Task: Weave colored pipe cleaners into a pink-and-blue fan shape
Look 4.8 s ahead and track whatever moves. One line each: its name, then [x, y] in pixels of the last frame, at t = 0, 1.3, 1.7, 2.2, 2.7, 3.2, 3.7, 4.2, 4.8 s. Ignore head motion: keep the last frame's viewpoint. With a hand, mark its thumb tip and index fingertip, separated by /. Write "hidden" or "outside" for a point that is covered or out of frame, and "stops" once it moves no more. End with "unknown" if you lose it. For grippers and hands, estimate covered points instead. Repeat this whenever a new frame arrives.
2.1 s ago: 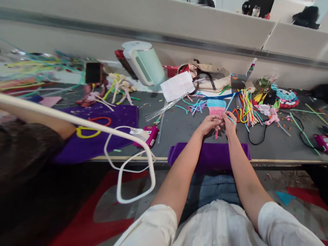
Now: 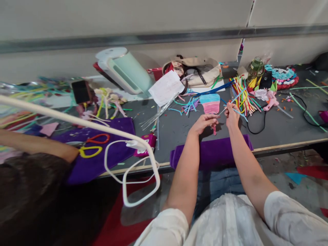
light blue pipe cleaner: [230, 105] [228, 103] [219, 99] [211, 96] [209, 98] [217, 95] [218, 95] [217, 99] [219, 100]
light blue pipe cleaner: [240, 114] [239, 114] [227, 113] [223, 110] [223, 106] [224, 105] [224, 105] [224, 105] [221, 104]
left hand: [217, 121]/[219, 118] [217, 123]/[219, 120] [214, 119]/[215, 116] [211, 113]/[211, 112] [211, 110]/[211, 109] [211, 109]/[211, 110] [210, 110]/[211, 113] [210, 112]/[210, 114] [209, 116]/[208, 118]
right hand: [229, 101]/[229, 108] [225, 103]/[226, 109] [214, 107]/[217, 111] [215, 107]/[215, 106] [213, 107]/[214, 107] [214, 106]/[216, 108] [214, 107]/[215, 109] [214, 107]/[215, 111] [211, 110]/[214, 114]

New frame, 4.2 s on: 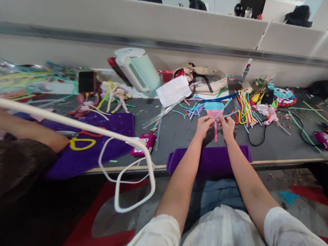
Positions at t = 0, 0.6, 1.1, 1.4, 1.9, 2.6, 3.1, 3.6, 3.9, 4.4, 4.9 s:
light blue pipe cleaner: [230, 115] [227, 114] [220, 112] [228, 108] [227, 113] [228, 113] [224, 112] [224, 110] [227, 111] stops

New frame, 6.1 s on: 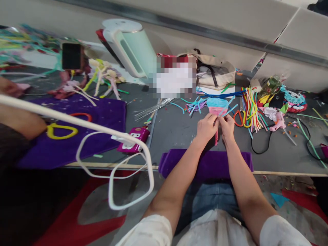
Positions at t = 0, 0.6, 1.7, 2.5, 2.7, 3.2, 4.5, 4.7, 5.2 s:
light blue pipe cleaner: [225, 107] [224, 108] [224, 110] [225, 111] [227, 113] [226, 112] [226, 112] [236, 109] [209, 114]
light blue pipe cleaner: [230, 111] [229, 113] [230, 115] [230, 116] [233, 116] [232, 116] [231, 118] [239, 117] [224, 115]
right hand: [219, 117]/[221, 120] [219, 117]/[222, 121] [220, 120]/[221, 124] [221, 120]/[223, 125] [223, 120]/[225, 124] [222, 120]/[224, 125] [222, 120]/[222, 122] [229, 117]/[228, 120] [218, 122]/[219, 124]

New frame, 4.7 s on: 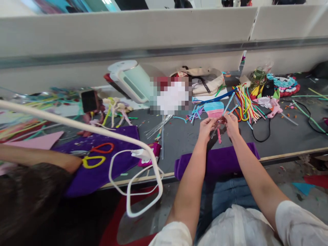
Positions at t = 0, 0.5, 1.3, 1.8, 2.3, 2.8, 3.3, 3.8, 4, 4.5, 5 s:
light blue pipe cleaner: [228, 105] [205, 115] [203, 116] [199, 115] [200, 115] [201, 115] [200, 114] [202, 116] [201, 115] [202, 118] [201, 118]
light blue pipe cleaner: [233, 111] [219, 112] [213, 108] [219, 108] [223, 111] [223, 117] [226, 116] [225, 118] [225, 118] [224, 122] [219, 126]
right hand: [223, 113]/[224, 116] [215, 120]/[216, 122] [215, 120]/[216, 122] [215, 118]/[218, 122] [215, 119]/[218, 121] [216, 119]/[216, 120] [216, 119]/[217, 120] [215, 119]/[215, 120] [216, 119]/[216, 121] [216, 121]/[215, 122] [216, 124]/[215, 125]

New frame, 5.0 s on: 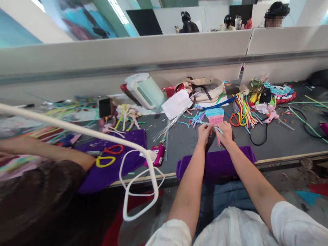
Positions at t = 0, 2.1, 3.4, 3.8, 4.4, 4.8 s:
light blue pipe cleaner: [219, 130] hidden [221, 126] [220, 126] [223, 120] [219, 125]

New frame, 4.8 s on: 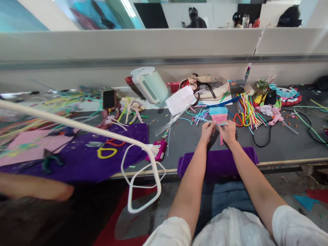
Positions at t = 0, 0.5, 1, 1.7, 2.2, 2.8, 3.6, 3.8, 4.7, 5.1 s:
light blue pipe cleaner: [223, 124] [226, 120] [226, 121] [226, 119] [223, 122] [226, 118] [224, 121] [222, 124] [223, 122] [226, 118]

